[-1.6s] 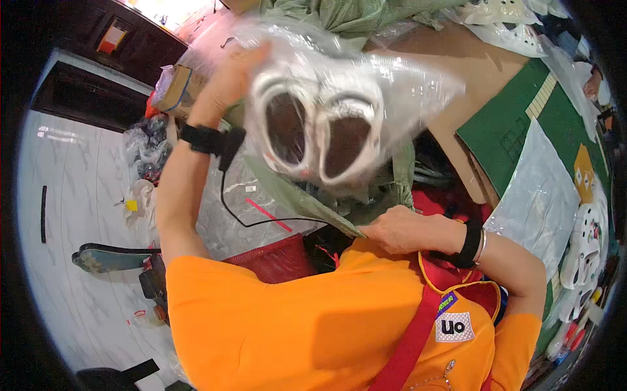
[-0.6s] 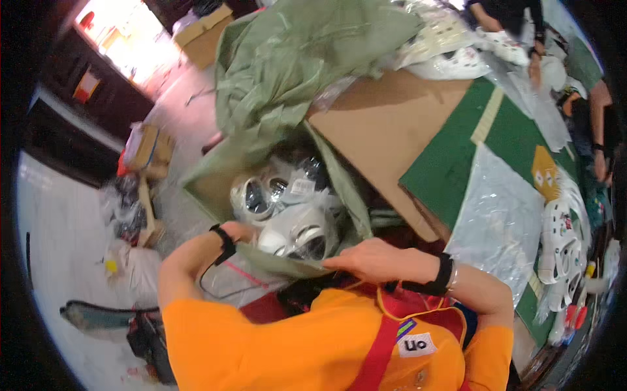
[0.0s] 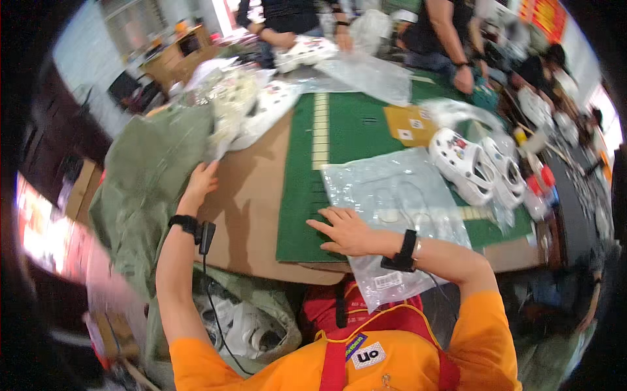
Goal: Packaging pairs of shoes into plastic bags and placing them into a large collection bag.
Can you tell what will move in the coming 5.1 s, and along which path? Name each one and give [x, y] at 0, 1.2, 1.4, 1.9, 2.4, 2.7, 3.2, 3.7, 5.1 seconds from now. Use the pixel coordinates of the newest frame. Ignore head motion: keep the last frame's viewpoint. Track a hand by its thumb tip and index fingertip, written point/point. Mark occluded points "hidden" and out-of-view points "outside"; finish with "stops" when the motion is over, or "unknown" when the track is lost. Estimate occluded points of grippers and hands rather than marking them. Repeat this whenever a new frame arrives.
bagged pair of beige clogs with charms: [231, 100] [293, 191] [285, 195] [289, 194] [281, 168] [278, 171] [272, 180] [201, 243] [207, 334]
large green woven collection sack: [240, 323] [240, 323] [240, 323] [240, 323] [240, 323] [240, 323] [240, 323] [240, 323] [225, 355]
left hand: [214, 163]/[213, 164] [317, 288]/[328, 267] [265, 265]/[270, 251] [227, 225]/[231, 201] [202, 197]/[204, 175] [308, 211]/[306, 169] [291, 209]/[287, 178] [94, 161]/[103, 152] [150, 325]/[153, 319]
right hand: [325, 246]/[311, 221] [343, 192]/[359, 164] [338, 251]/[326, 221] [354, 266]/[337, 262] [370, 151]/[360, 138] [337, 164]/[326, 155] [320, 166]/[314, 163] [260, 320]/[249, 316] [302, 335]/[296, 336]

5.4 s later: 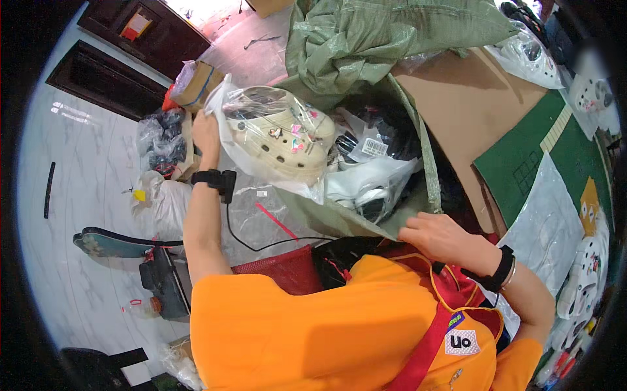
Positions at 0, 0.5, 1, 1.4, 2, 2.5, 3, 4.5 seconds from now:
bagged pair of beige clogs with charms: [277, 137] [262, 104] [315, 135] [310, 122] [305, 132] [329, 124] stops
bagged pair of white clogs with colorful charms: [591, 95] [591, 95] [591, 95] [591, 95] [591, 95] [591, 95] [591, 95] [580, 81]
large green woven collection sack: [348, 166] [343, 175] [331, 170] [343, 158] [361, 159] [390, 130] stops
left hand: [208, 110]/[207, 111] [207, 74]/[201, 85] [336, 173]/[329, 168] [334, 150]/[321, 115] [296, 167]/[299, 151] [484, 88]/[481, 77] [529, 53]/[508, 51] [540, 49]/[527, 44]
right hand: [413, 242]/[410, 237] [362, 268]/[349, 253] [360, 262]/[332, 242] [366, 266]/[343, 238] [371, 241]/[354, 219] [486, 192]/[492, 164] unknown

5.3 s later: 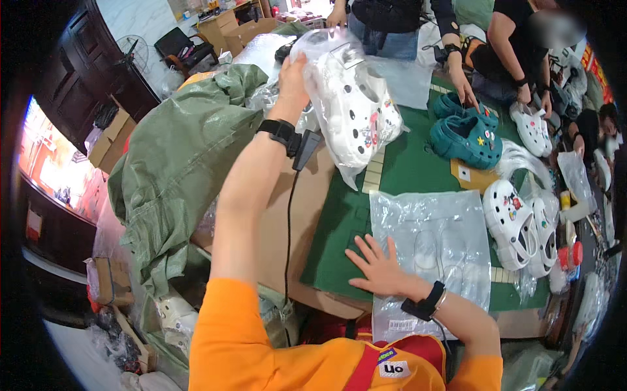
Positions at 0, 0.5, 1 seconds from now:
bagged pair of white clogs with colorful charms: [355, 109] [361, 198] [364, 191]
left hand: [305, 52]/[306, 51] [311, 61]/[317, 53] [287, 89]/[295, 83]
right hand: [352, 283]/[350, 251] [402, 222]/[414, 174] [402, 252]/[391, 247]

